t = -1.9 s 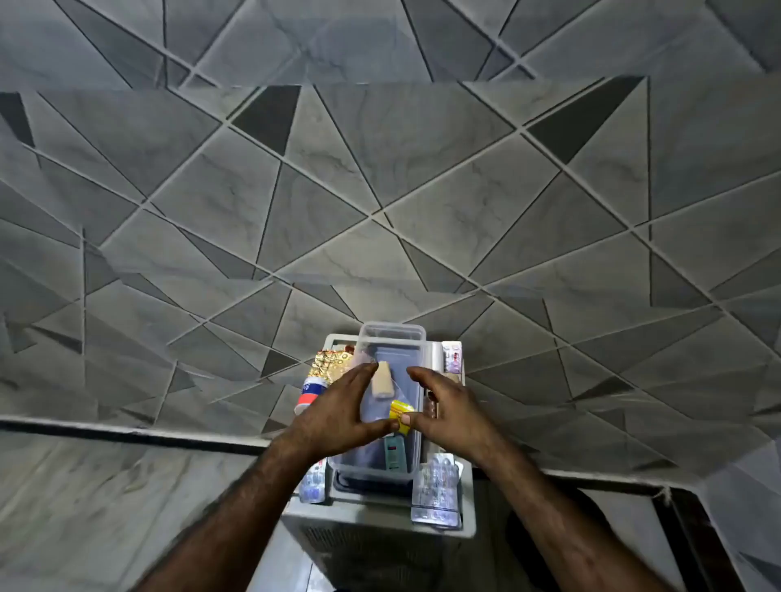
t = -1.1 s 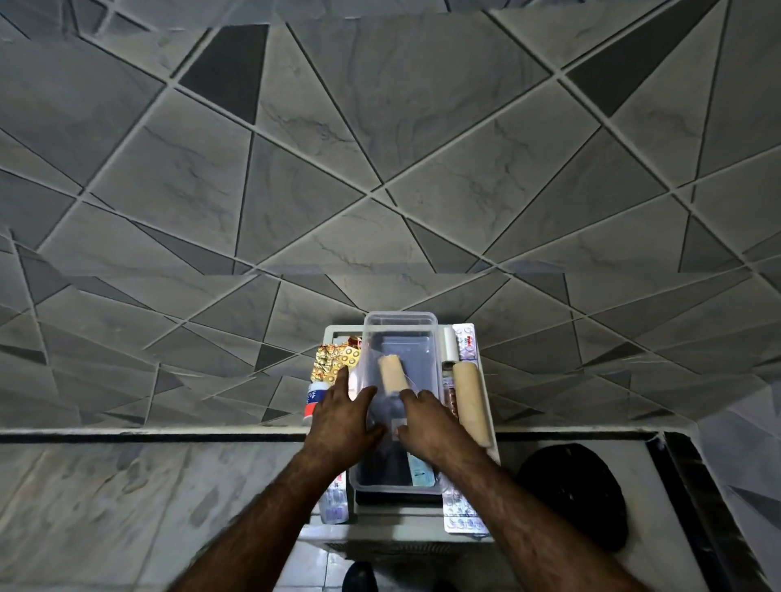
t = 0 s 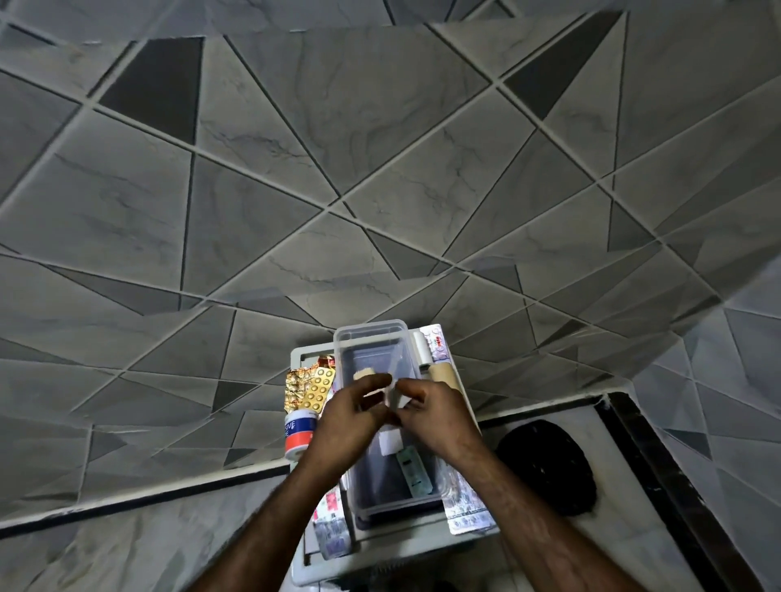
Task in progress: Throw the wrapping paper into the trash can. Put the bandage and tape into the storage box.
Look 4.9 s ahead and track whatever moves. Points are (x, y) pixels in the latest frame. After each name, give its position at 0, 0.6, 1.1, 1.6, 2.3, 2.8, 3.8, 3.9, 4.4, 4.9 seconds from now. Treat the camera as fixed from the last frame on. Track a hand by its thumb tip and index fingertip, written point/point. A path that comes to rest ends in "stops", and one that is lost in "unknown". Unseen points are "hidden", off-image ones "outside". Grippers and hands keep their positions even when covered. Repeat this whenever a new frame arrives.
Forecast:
clear plastic wrapper with yellow label: (392, 397) (476, 363) (582, 378) (621, 420) (608, 449) (586, 456) hidden hidden hidden hidden
left hand: (391, 414)/(396, 376) (486, 391)/(498, 367) (581, 397)/(587, 385) (623, 424)/(639, 423) (592, 442)/(600, 440) (582, 432)/(577, 431) (595, 396)/(610, 392) (588, 383)/(595, 379) (475, 400)/(472, 382) (399, 433)/(390, 410)
right hand: (382, 414)/(385, 400) (489, 382)/(487, 376) (602, 397)/(610, 383) (637, 436)/(644, 428) (614, 455)/(615, 454) (603, 450)/(602, 458) (601, 397)/(593, 387) (586, 387)/(579, 378) (483, 395)/(476, 391) (422, 419)/(417, 419)

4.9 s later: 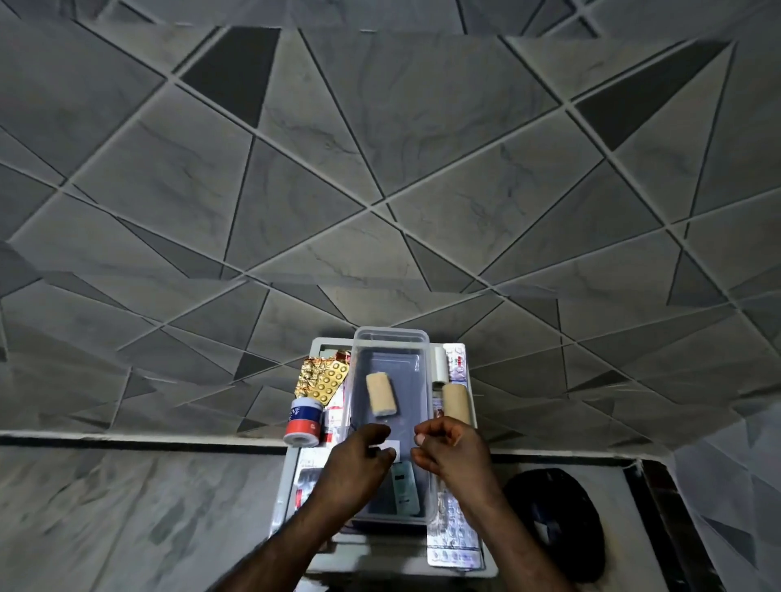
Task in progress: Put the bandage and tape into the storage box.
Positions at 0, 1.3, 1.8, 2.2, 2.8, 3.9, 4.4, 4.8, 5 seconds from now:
long tan bandage roll: (456, 404) (457, 415) (455, 415) (460, 406) (413, 379) stops
red and blue tape spool: (304, 421) (304, 421) (307, 414) (305, 424) (307, 383) (379, 372) (377, 360) stops
left hand: (393, 445)/(390, 420) (422, 446)/(421, 414) (314, 423)/(318, 376) (301, 447)/(299, 384) (301, 403)/(303, 354) (376, 377)/(376, 337) (377, 373)/(374, 334) (327, 370)/(317, 350) (302, 418)/(296, 403)
right hand: (420, 437)/(414, 436) (447, 437)/(470, 417) (440, 442)/(462, 423) (448, 422)/(471, 404) (403, 395)/(425, 368) (407, 400)/(415, 374) (408, 398)/(415, 372) (474, 416)/(476, 410) (461, 476)/(465, 464)

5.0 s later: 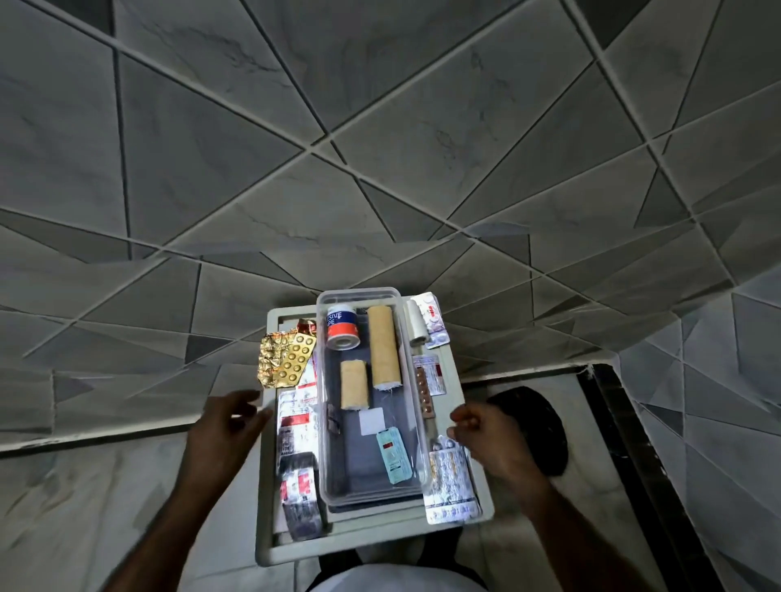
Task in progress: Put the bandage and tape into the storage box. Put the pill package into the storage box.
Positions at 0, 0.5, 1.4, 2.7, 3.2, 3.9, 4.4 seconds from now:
large silver blister pack: (449, 487) (441, 503) (443, 500) (381, 455) (371, 464) stops
grey foil pill pack with red label: (300, 494) (302, 493) (303, 496) (340, 444) (337, 453) (341, 423) (341, 425)
left hand: (271, 410)/(260, 393) (313, 499)/(283, 458) (287, 505)/(291, 505) (345, 442)/(343, 433) (273, 448)/(270, 444) (345, 451)/(337, 425) (336, 485)/(331, 465)
right hand: (450, 435)/(452, 421) (424, 492)/(441, 436) (457, 474)/(457, 469) (401, 414)/(393, 399) (468, 460)/(470, 442) (456, 473)/(457, 462) (431, 488)/(447, 460)

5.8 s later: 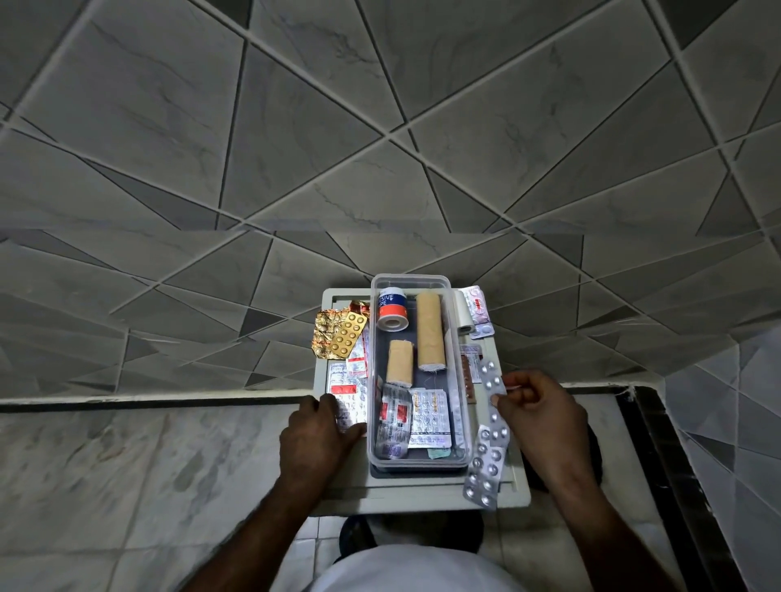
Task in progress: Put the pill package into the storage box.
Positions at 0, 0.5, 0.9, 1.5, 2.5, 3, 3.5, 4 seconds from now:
narrow silver blister strip: (493, 388) (416, 397) (426, 409) (426, 410) (438, 412) stops
gold blister pack with small round pills: (345, 333) (345, 333) (347, 327) (354, 331) (384, 359) (384, 359) hidden hidden
left hand: (363, 422)/(332, 401) (339, 375)/(322, 364) (359, 350)/(339, 340) (354, 339)/(343, 335) (364, 351)/(363, 351) (343, 397)/(328, 391) (362, 429)/(333, 389) (368, 442)/(339, 384)
right hand: (496, 397)/(500, 382) (406, 404)/(412, 379) (439, 414)/(436, 403) (439, 411)/(433, 402) (475, 411)/(472, 406) (484, 430)/(485, 422) (472, 478)/(485, 439) (466, 485)/(485, 435)

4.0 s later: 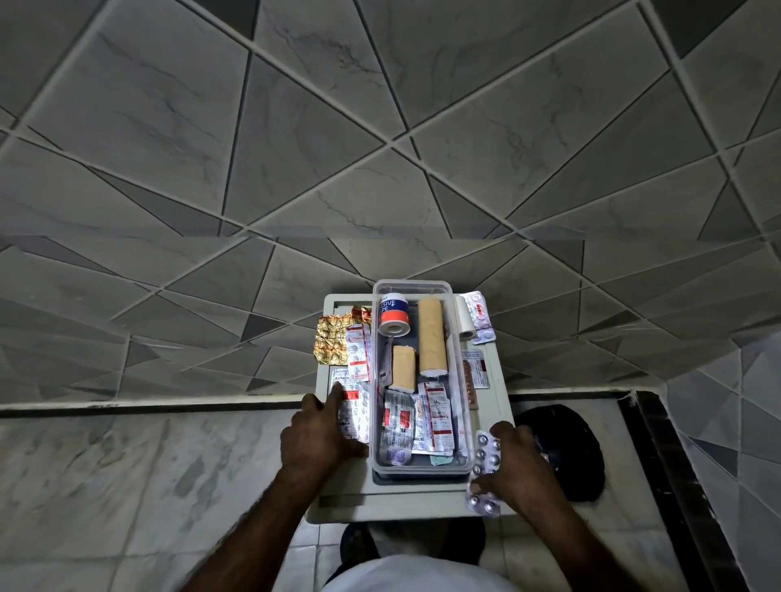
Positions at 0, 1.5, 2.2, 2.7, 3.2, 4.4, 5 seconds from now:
wide silver pill pack with red stripe: (353, 411) (350, 409) (337, 422) (321, 388) (392, 370) (402, 379) (402, 379)
silver blister pack with large round pills: (486, 471) (485, 479) (488, 489) (500, 420) (432, 360) (432, 373) (432, 373)
left hand: (370, 448)/(341, 390) (366, 415)/(337, 411) (321, 426)/(324, 421) (302, 392)/(304, 388) (375, 365)/(377, 359) (353, 364)/(349, 359) (355, 363)/(356, 356)
right hand: (469, 491)/(488, 441) (469, 481)/(484, 447) (499, 467)/(490, 447) (520, 404)/(516, 399) (446, 377)/(444, 379) (475, 342)/(478, 333) (461, 339)/(454, 289)

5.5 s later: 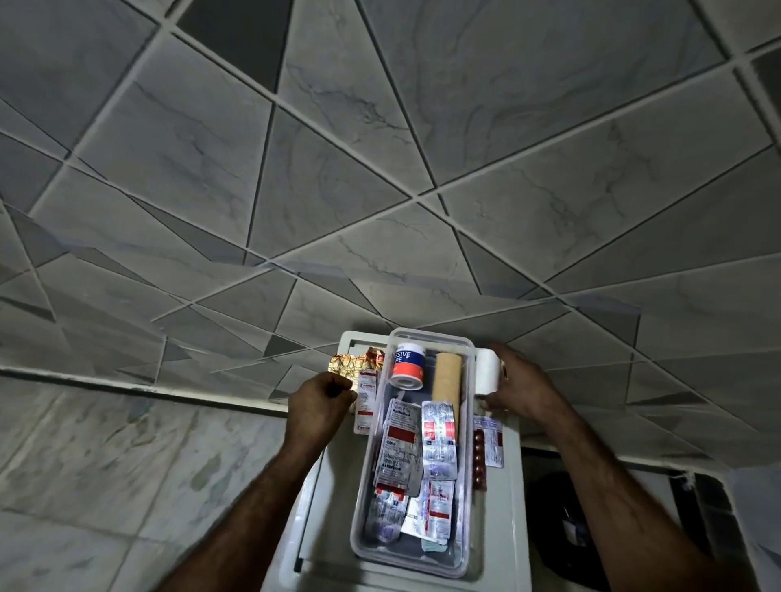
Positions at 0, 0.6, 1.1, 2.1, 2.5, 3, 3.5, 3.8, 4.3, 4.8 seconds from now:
white tape roll: (486, 371) (455, 366) (434, 370) stops
narrow white and red pill strip: (365, 403) (365, 400) (350, 381) (404, 396) (403, 401) (394, 402) stops
crinkled gold foil pill pack: (351, 366) (351, 366) (351, 366) (351, 366) (351, 366) (353, 383) (354, 382) (353, 381) (331, 384) (381, 455)
small strip of reddish-brown pills: (480, 459) (480, 459) (480, 459) (480, 459) (480, 459) (478, 481) (477, 478) (488, 475) (484, 406) (446, 434)
left hand: (353, 392)/(353, 388) (370, 400)/(358, 397) (343, 381)/(343, 383) (395, 399)/(396, 388) (393, 392)/(388, 384) (331, 393)/(327, 393) (337, 393)/(322, 395) (327, 398)/(327, 400) (292, 408)/(299, 409) (333, 474)/(334, 473)
right hand: (482, 410)/(482, 350) (450, 403)/(459, 334) (433, 397)/(441, 340) (494, 431)/(496, 407) (478, 455)/(475, 417) (479, 472)/(474, 449) (479, 482)/(479, 455) (496, 471)/(498, 457) (495, 416)/(503, 411) (458, 457)/(457, 461)

